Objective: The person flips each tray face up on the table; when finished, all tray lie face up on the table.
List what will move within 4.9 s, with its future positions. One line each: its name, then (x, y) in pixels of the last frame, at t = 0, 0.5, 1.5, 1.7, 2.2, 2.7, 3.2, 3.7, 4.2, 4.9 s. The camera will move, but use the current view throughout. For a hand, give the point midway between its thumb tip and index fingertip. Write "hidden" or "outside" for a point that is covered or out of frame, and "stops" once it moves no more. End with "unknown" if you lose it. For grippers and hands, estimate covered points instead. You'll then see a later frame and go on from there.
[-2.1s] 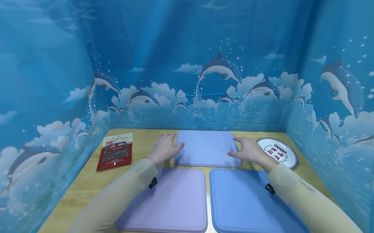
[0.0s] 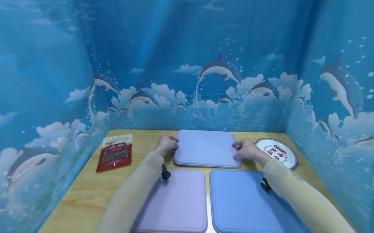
pale periwinkle tray: (207, 148) (207, 145) (207, 140) (208, 138) (209, 136) (213, 135) (218, 134) (222, 133) (224, 134) (226, 132)
left hand: (178, 145) (178, 139) (182, 124) (184, 121) (189, 111) (195, 106) (203, 102) (210, 99) (212, 98) (218, 96)
right hand: (233, 152) (234, 152) (234, 151) (233, 151) (232, 143) (220, 129) (212, 116) (212, 114) (211, 116) (219, 114)

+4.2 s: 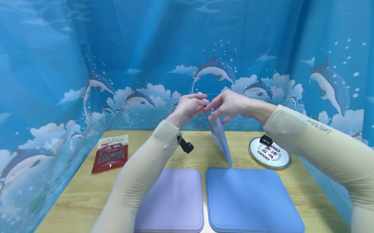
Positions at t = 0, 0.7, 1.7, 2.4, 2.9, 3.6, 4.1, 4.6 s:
pale periwinkle tray: (219, 133) (221, 131) (231, 124) (224, 122) (219, 118) (217, 116) (209, 120) (203, 128)
left hand: (207, 98) (213, 96) (197, 120) (187, 133) (191, 132) (182, 125) (172, 122) (167, 123)
right hand: (207, 116) (214, 113) (246, 103) (244, 96) (243, 92) (246, 97) (241, 110) (235, 127)

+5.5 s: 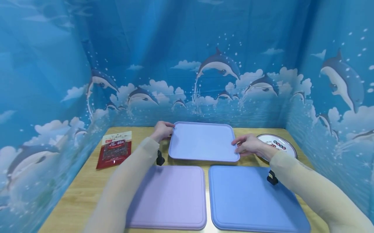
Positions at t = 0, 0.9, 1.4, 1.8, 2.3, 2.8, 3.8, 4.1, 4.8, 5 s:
lilac pink tray: (165, 194) (165, 194) (165, 194) (165, 194) (165, 194) (165, 194) (163, 193) (162, 193) (159, 189) (160, 187)
left hand: (173, 129) (175, 136) (175, 135) (174, 137) (170, 145) (145, 160) (130, 171) (128, 168) (126, 156) (125, 153)
right hand: (233, 148) (235, 151) (235, 151) (235, 148) (215, 159) (201, 184) (196, 190) stops

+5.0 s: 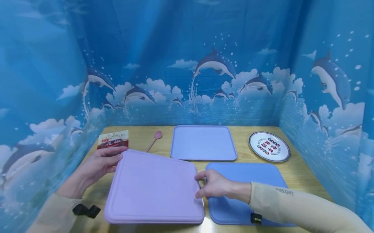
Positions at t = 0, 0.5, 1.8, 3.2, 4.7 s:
lilac pink tray: (158, 185) (162, 180) (195, 169) (210, 167) (203, 152)
left hand: (124, 152) (134, 139) (182, 117) (207, 114) (168, 157)
right hand: (195, 189) (194, 188) (200, 144) (210, 140) (232, 125)

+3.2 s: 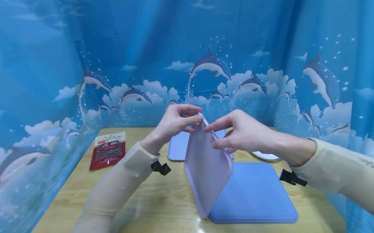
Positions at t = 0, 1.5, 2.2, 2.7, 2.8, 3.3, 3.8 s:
lilac pink tray: (207, 166) (200, 152) (182, 157) (165, 170) (162, 175) (154, 186) (153, 189)
left hand: (203, 114) (166, 157) (145, 150) (128, 154) (127, 157) (121, 167) (120, 171)
right hand: (207, 139) (228, 125) (217, 140) (201, 166) (198, 171) (191, 188) (190, 190)

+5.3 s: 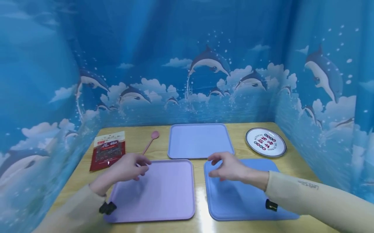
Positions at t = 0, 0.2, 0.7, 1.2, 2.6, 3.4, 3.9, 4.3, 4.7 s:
blue tray: (248, 187) (248, 187) (248, 187) (248, 187) (250, 181) (249, 170) (254, 168) (259, 166) (264, 166)
left hand: (149, 168) (170, 171) (208, 168) (214, 170) (213, 152) (223, 129) (234, 122) (242, 118) (248, 117)
right hand: (208, 169) (223, 164) (263, 164) (275, 179) (275, 178) (265, 176) (261, 171) (267, 145) (266, 137)

